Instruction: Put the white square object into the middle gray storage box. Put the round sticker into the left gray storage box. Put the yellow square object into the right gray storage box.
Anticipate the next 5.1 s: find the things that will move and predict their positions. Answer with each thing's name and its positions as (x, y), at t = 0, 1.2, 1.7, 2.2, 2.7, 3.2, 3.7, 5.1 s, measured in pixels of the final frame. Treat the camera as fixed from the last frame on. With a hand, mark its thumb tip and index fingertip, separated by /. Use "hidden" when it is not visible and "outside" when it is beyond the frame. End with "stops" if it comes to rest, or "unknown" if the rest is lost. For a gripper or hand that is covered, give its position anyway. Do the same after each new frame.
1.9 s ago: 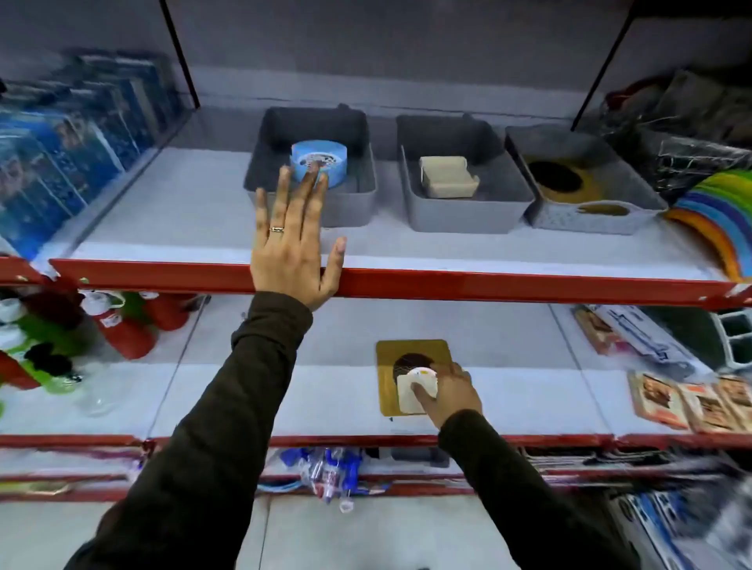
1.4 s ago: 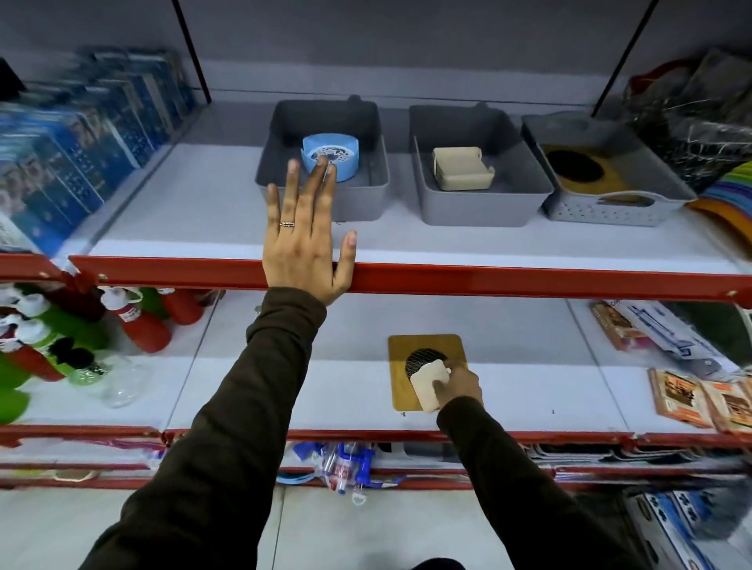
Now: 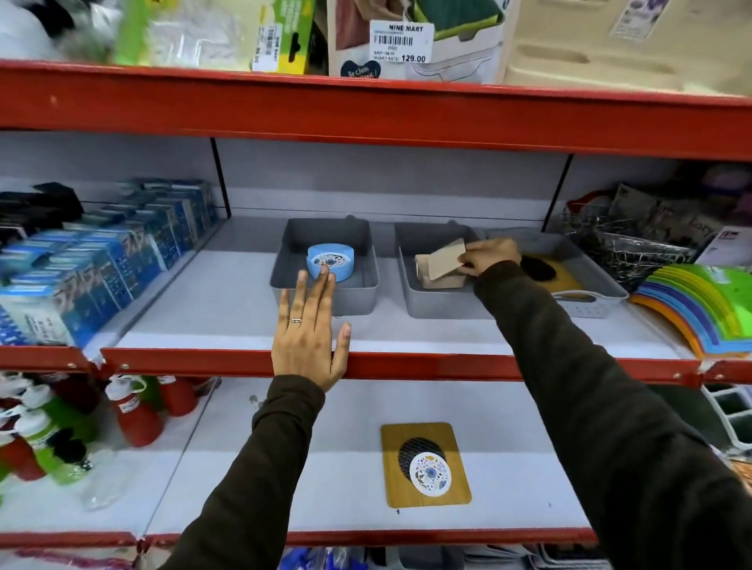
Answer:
round patterned sticker: (430, 474) (428, 472) (394, 433) (402, 377) (349, 256) (329, 259) stops
yellow square trivet with black mesh center: (424, 463) (424, 463) (424, 463) (424, 463) (424, 463) (424, 463) (424, 463) (450, 462)
left hand: (346, 322)/(324, 278) (349, 321)/(328, 278) (341, 321)/(326, 276) (343, 322)/(326, 278) (342, 320)/(317, 275) (344, 322)/(321, 279) (377, 431)/(390, 389) (392, 513)/(402, 473)
right hand: (461, 258)/(462, 250) (422, 484)/(446, 459) (414, 438)/(412, 428) (429, 392)/(430, 377) (358, 267)/(364, 263) (358, 255)/(356, 253) (433, 449)/(430, 441) (513, 535)/(514, 500)

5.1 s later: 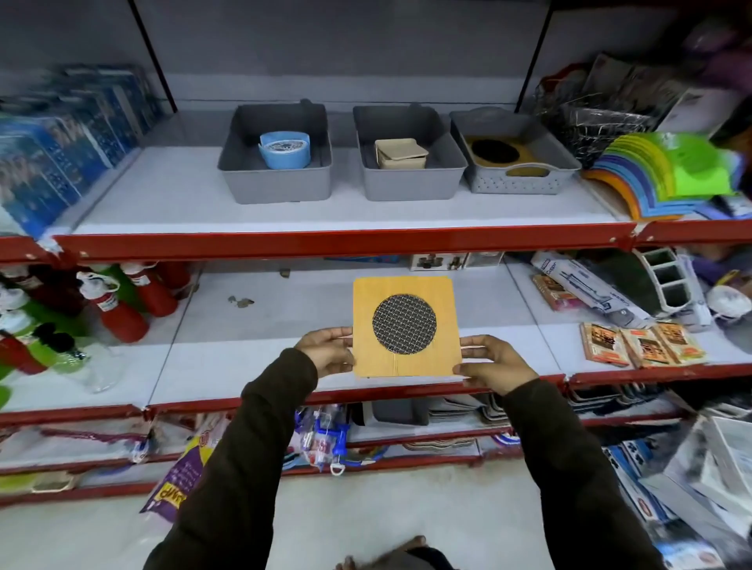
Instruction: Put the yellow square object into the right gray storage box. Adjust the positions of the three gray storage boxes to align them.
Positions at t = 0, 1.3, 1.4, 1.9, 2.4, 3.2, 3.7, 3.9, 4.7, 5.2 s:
yellow square trivet with black mesh center: (405, 326) (508, 144) (505, 142) (500, 157) stops
left hand: (353, 364)/(363, 336) (486, 137)/(479, 133) (483, 131)/(472, 128) (469, 108)/(462, 97) (307, 123)/(299, 112) (256, 100)/(281, 127) (247, 90)/(276, 130) (249, 87)/(275, 134) (408, 155)/(396, 150) (389, 114)/(398, 139)
right hand: (453, 372)/(457, 348) (576, 151)/(570, 150) (567, 141)/(563, 147) (526, 124)/(518, 119) (356, 116)/(345, 102) (288, 112)/(276, 115) (276, 102)/(271, 122) (278, 96)/(275, 115) (413, 159)/(408, 161) (416, 116)/(409, 134)

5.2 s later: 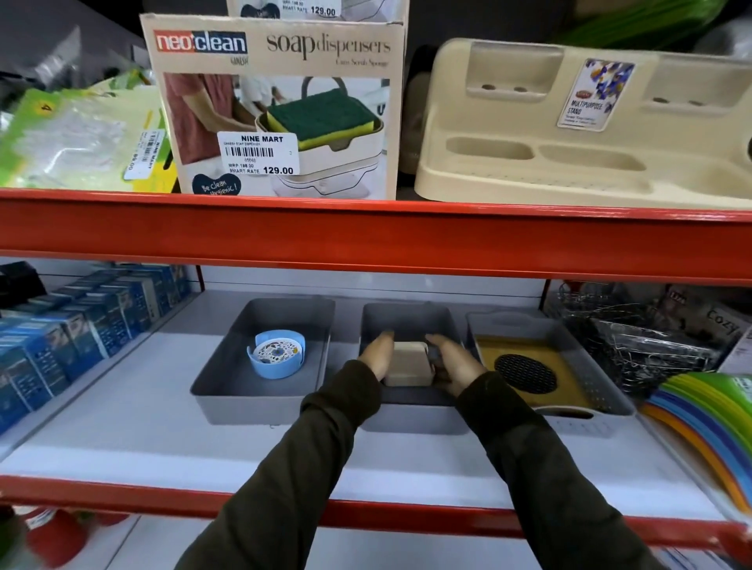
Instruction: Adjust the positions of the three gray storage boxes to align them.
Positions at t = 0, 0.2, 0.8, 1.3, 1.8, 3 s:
gray storage box: (412, 365) (412, 365) (412, 365) (412, 365) (413, 369) (434, 426)
gray perforated storage box: (545, 373) (545, 373) (534, 369) (536, 365) (553, 377) (621, 480)
left hand: (393, 331)/(405, 352) (386, 329)/(398, 346) (546, 375)/(538, 390) (555, 378)/(530, 404) (498, 397)/(466, 394) (320, 449)/(306, 391)
right hand: (422, 337)/(415, 354) (426, 332)/(425, 348) (568, 364)/(572, 397) (576, 386)/(571, 407) (566, 420)/(559, 418) (438, 550)/(412, 486)

